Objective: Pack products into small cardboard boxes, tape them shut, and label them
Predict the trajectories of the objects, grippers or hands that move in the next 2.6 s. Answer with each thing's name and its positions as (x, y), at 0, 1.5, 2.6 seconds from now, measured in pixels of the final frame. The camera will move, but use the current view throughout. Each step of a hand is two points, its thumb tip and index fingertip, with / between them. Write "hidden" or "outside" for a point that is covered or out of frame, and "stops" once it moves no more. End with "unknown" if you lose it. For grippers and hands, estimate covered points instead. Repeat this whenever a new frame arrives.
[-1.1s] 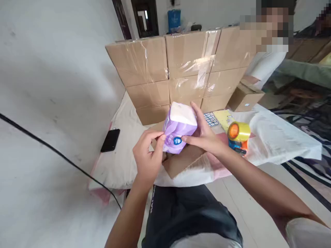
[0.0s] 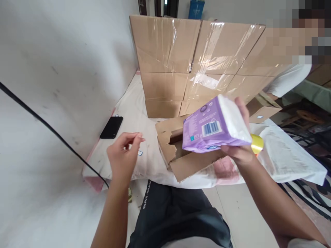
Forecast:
purple tissue pack: (215, 126) (182, 146) (189, 138)
small taped cardboard box: (186, 152) (186, 152) (190, 141)
left hand: (140, 136)/(141, 139) (137, 153)/(137, 154) (164, 144)/(157, 126)
right hand: (218, 147)/(236, 99) (187, 141)/(181, 143) (212, 144)/(215, 124)

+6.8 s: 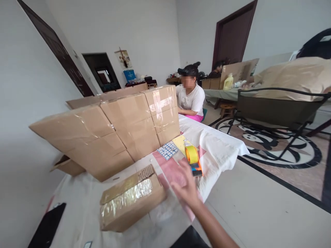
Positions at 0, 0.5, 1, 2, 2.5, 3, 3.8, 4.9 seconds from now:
tape dispenser with yellow roll: (193, 160) (191, 160) (190, 173) (185, 168) (188, 168) (187, 168) (186, 177) (185, 182)
right hand: (172, 182)/(177, 165) (190, 158)/(194, 152) (198, 170)/(198, 162) (195, 154)/(191, 155) (199, 153)/(194, 152) (195, 157)/(190, 156) (194, 161)/(190, 161) (194, 164)/(192, 166)

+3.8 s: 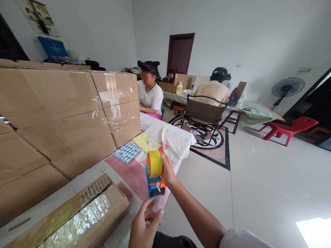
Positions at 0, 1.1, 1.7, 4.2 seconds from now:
tape dispenser with yellow roll: (156, 173) (155, 178) (157, 180) hidden
left hand: (162, 207)/(159, 203) (155, 208)/(157, 214) (157, 216)/(158, 212) outside/(151, 228)
right hand: (161, 154)/(157, 155) (162, 157)/(159, 160) (165, 158)/(161, 161) unknown

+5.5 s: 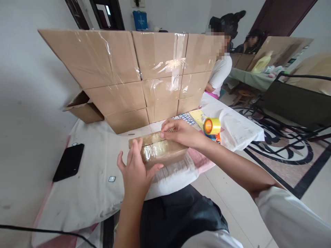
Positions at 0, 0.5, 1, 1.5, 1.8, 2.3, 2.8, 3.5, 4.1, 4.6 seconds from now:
sheet of blue-bordered labels: (187, 119) (187, 119) (187, 119) (187, 119) (184, 119) (184, 118) (184, 118) (187, 123) (186, 127) (188, 127)
left hand: (163, 162)/(141, 140) (162, 158)/(159, 150) (161, 160)/(159, 152) stops
right hand: (159, 136)/(162, 138) (161, 132)/(163, 122) (198, 116)/(198, 117) (185, 118)/(187, 116) (185, 119)/(189, 119) (183, 125)/(181, 121) (186, 127)/(184, 126) (191, 134)/(189, 133) (183, 120)/(181, 121) (187, 116)/(184, 116)

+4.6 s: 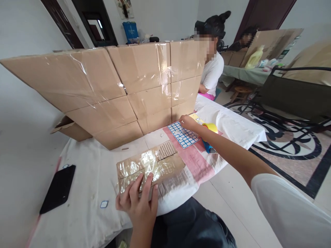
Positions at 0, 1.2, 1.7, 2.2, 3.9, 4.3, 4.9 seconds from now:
right hand: (182, 123)/(179, 122) (185, 132)/(180, 129) (185, 127)/(184, 126) (182, 123)/(184, 122) unknown

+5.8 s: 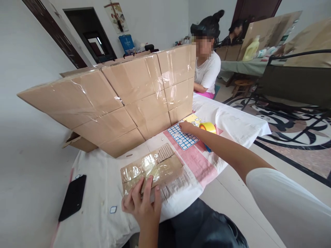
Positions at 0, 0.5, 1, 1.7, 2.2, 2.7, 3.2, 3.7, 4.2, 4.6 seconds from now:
right hand: (179, 131)/(180, 128) (173, 135)/(174, 133) (184, 118)/(185, 116) (179, 138)/(178, 134) (177, 135)/(175, 135) (179, 132)/(176, 133) (179, 129)/(177, 130) (188, 118)/(186, 117) (198, 120)/(197, 120) (199, 122)/(197, 122)

